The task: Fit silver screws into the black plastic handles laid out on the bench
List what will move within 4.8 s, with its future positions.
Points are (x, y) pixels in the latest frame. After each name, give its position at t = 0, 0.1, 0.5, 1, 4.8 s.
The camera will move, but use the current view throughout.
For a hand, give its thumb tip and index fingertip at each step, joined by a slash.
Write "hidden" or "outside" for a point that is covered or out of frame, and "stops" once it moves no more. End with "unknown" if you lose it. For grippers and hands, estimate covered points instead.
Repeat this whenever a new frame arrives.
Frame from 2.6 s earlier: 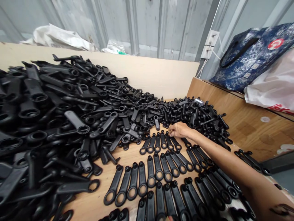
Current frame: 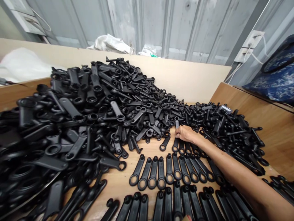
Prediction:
right hand: (177, 136)/(177, 137) (175, 136)/(175, 136) (171, 137)/(171, 137) (194, 161)/(188, 158) (204, 133)/(200, 135)

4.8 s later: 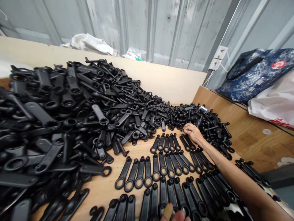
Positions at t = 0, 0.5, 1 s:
right hand: (186, 131)/(184, 133) (185, 133)/(182, 134) (186, 143)/(182, 142)

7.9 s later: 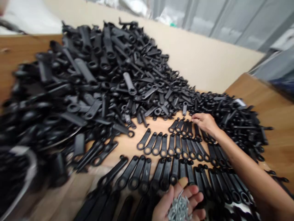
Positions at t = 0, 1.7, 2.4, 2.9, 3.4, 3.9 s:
handful of silver screws: (180, 209) hidden hidden outside outside outside
right hand: (192, 122)/(190, 122) (187, 120)/(185, 122) (190, 119)/(188, 119) (193, 200)/(186, 202) (187, 217)/outside (185, 219)/outside

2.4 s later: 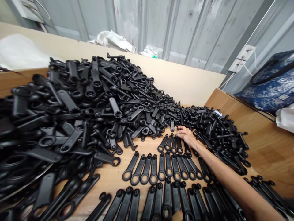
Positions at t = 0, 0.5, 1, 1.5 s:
right hand: (178, 135)/(176, 135) outside outside outside

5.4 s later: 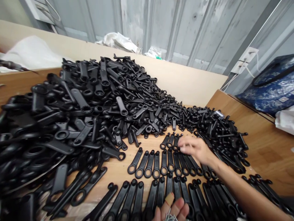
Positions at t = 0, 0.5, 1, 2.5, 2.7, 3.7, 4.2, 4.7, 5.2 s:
right hand: (182, 150)/(179, 149) outside outside (183, 218)/outside (184, 217)/outside (176, 140)/(173, 142) (171, 133)/(169, 133) (173, 135)/(170, 134) outside

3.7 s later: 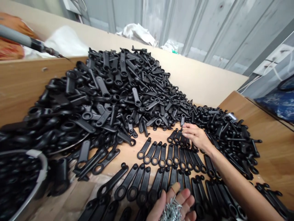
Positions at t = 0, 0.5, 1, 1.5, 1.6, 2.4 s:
handful of silver screws: (172, 212) outside outside outside outside outside
right hand: (185, 135)/(182, 137) (179, 128)/(177, 128) (181, 130)/(179, 129) outside outside unknown

